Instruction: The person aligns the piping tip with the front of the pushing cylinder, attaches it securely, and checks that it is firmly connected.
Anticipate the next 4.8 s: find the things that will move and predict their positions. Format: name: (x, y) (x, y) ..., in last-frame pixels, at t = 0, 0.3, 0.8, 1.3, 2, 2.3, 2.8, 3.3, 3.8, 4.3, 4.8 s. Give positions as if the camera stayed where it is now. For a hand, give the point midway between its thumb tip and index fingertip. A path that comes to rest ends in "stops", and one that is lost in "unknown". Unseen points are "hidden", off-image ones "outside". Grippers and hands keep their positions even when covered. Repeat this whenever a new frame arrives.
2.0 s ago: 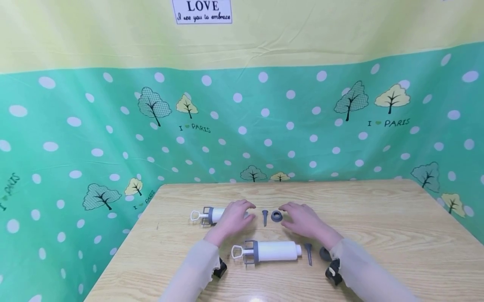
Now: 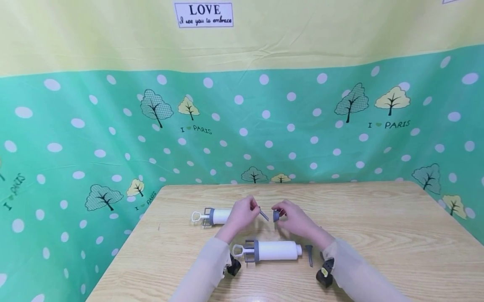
white piping cylinder with plunger: (223, 216) (223, 216) (223, 216) (223, 216) (223, 216) (223, 216) (225, 216) (226, 214) (235, 210) (241, 210) (243, 211)
gray piping tip: (263, 214) (264, 209) (270, 210) (276, 210) (280, 211) (282, 212) (284, 211) (285, 211) (281, 211) stops
left hand: (255, 210) (258, 203) (265, 204) (270, 210) (256, 208) (239, 213) (236, 219) (237, 216) (247, 212) (254, 213) (256, 213)

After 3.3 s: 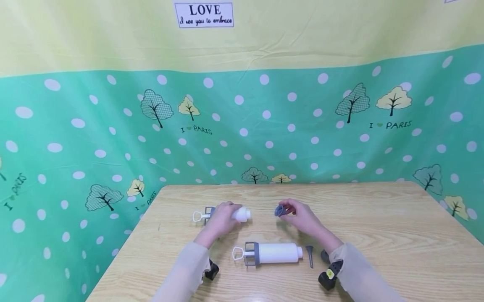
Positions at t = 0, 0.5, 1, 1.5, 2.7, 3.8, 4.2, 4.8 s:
white piping cylinder with plunger: (226, 215) (235, 210) (241, 211) stops
left hand: (238, 217) (247, 213) (254, 213) (257, 213) stops
right hand: (278, 212) (275, 213) (269, 214) stops

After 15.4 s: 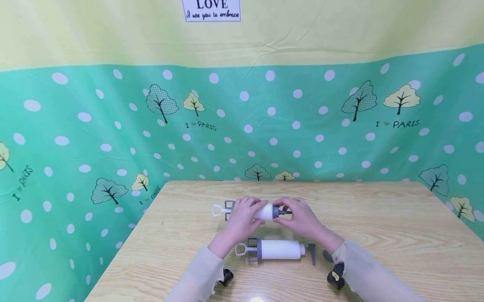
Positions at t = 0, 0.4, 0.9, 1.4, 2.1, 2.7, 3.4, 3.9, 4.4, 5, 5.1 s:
gray piping tip: (285, 212) (283, 213) (281, 212) (278, 212) (276, 215) stops
left hand: (264, 213) (262, 213) (260, 213) (258, 213) (257, 216) (257, 217) (260, 209) (283, 225) (308, 242) (311, 248) (311, 249)
right hand: (271, 215) (269, 215) (266, 214) (265, 213) (265, 216) (265, 218) (283, 218) (300, 226) (317, 242) (321, 253) (322, 253)

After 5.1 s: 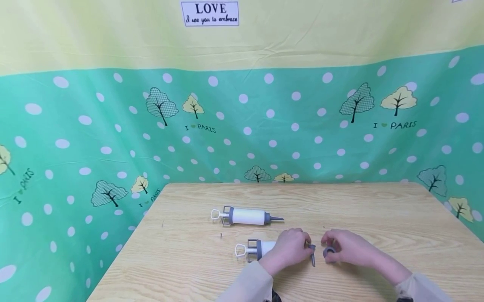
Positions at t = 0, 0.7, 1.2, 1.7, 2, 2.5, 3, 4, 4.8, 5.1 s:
gray piping tip: (312, 255) (313, 254) (306, 243) (300, 232) (300, 226) (302, 222) (305, 222) (313, 226) (315, 233) (314, 233)
gray screw collar: (330, 253) (328, 249) (323, 244) (320, 238) (312, 233) (302, 225) (303, 222) (307, 226) (309, 233) (309, 233)
left hand: (310, 250) (307, 248) (300, 236) (294, 227) (294, 223) (295, 220) (298, 222) (297, 234) (290, 252) (288, 245)
right hand: (321, 254) (323, 251) (319, 244) (316, 238) (309, 234) (301, 228) (299, 225) (306, 227) (308, 236) (307, 236)

